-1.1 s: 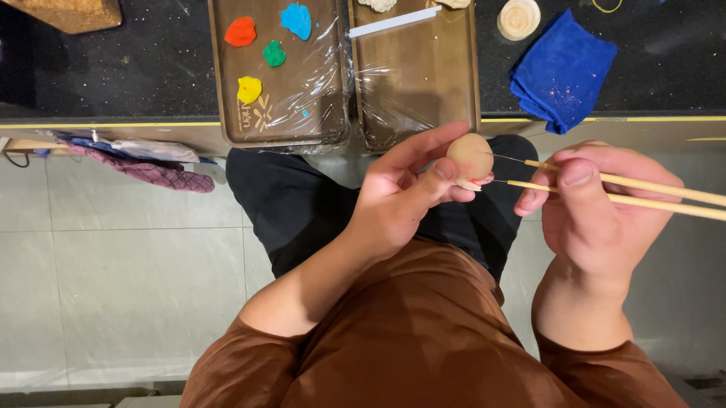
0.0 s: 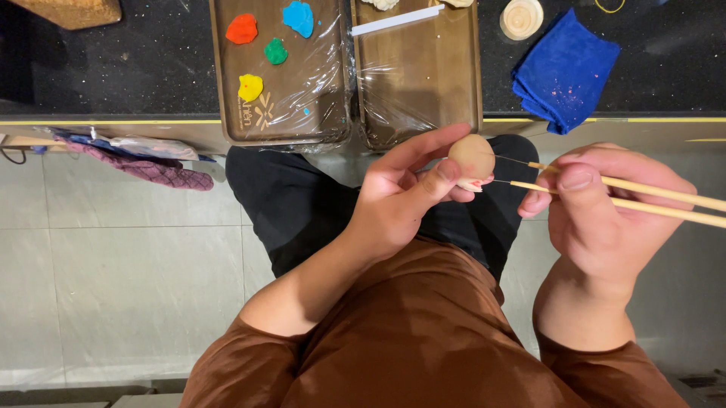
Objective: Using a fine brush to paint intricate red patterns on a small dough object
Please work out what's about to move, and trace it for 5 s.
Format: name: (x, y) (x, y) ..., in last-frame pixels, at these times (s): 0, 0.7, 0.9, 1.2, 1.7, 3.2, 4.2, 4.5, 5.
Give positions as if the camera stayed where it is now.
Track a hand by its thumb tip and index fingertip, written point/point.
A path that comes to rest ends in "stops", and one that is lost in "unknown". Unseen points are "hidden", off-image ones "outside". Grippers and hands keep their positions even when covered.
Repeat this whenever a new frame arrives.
small round dough figure with red marks: (472, 161) (474, 162) (473, 163) (466, 157) (475, 163) (518, 191) (515, 206) (511, 209) (486, 193)
pair of fine wooden-handled brushes: (626, 195) (629, 196) (626, 194) (642, 196) (623, 190) (523, 101) (520, 115) (493, 137) (497, 145)
left hand: (455, 168)/(466, 129) (455, 170)/(467, 130) (455, 171)/(466, 131) (450, 164)/(462, 126) (460, 174)/(463, 135) (502, 196)/(515, 121) (503, 204)/(524, 110) (496, 209)/(519, 97) (461, 190)/(472, 141)
right hand: (571, 164)/(560, 166) (573, 165)/(562, 169) (568, 164)/(562, 166) (610, 174)/(591, 163) (525, 171)/(528, 183) (472, 108)/(471, 112) (477, 129)/(479, 134) (479, 182)/(470, 172) (452, 150)/(453, 150)

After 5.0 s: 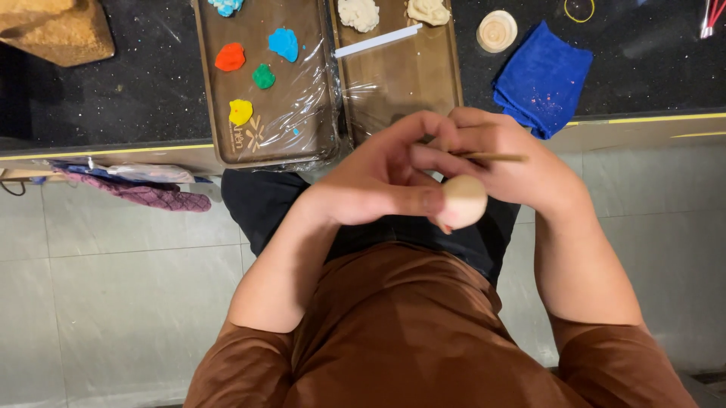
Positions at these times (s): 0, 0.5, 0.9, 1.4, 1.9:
small round dough figure with red marks: (462, 203) (471, 247) (475, 253) (399, 170) (436, 199)
pair of fine wooden-handled brushes: (474, 155) (444, 136) (449, 135) (594, 129) (605, 157)
left hand: (437, 201)/(446, 154) (454, 253)/(469, 131) (457, 263)/(479, 140) (386, 180)/(395, 143) (423, 215)/(424, 147)
right hand: (432, 162)/(434, 162) (430, 144)/(433, 160) (406, 142)/(407, 143) (573, 110)/(550, 102) (571, 137)/(557, 141)

